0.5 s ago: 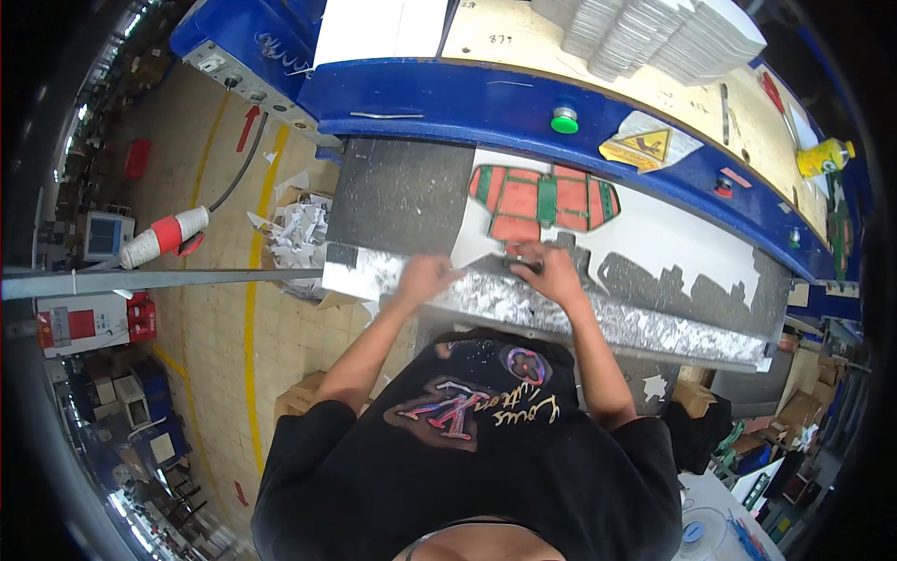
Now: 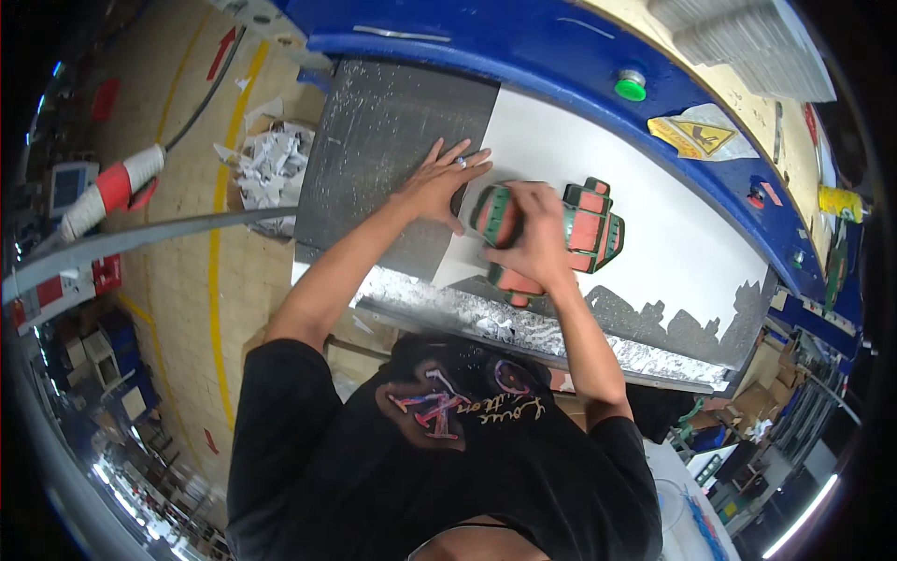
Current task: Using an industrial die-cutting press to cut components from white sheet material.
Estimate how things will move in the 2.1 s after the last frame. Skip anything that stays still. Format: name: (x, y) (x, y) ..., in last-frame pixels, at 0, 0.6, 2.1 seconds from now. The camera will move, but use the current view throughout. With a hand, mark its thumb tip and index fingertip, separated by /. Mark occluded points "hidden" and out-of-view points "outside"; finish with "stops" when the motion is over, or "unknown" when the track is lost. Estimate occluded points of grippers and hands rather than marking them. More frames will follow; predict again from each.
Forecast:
red and green cutting die: (549, 234) (635, 267) (654, 171)
dark sliding press table with silver front edge: (519, 231) (519, 231) (598, 197)
left hand: (452, 227)/(485, 163) (447, 249)/(432, 198) (562, 301)/(554, 294)
right hand: (496, 248)/(510, 188) (709, 262)/(700, 262) (625, 306)/(630, 292)

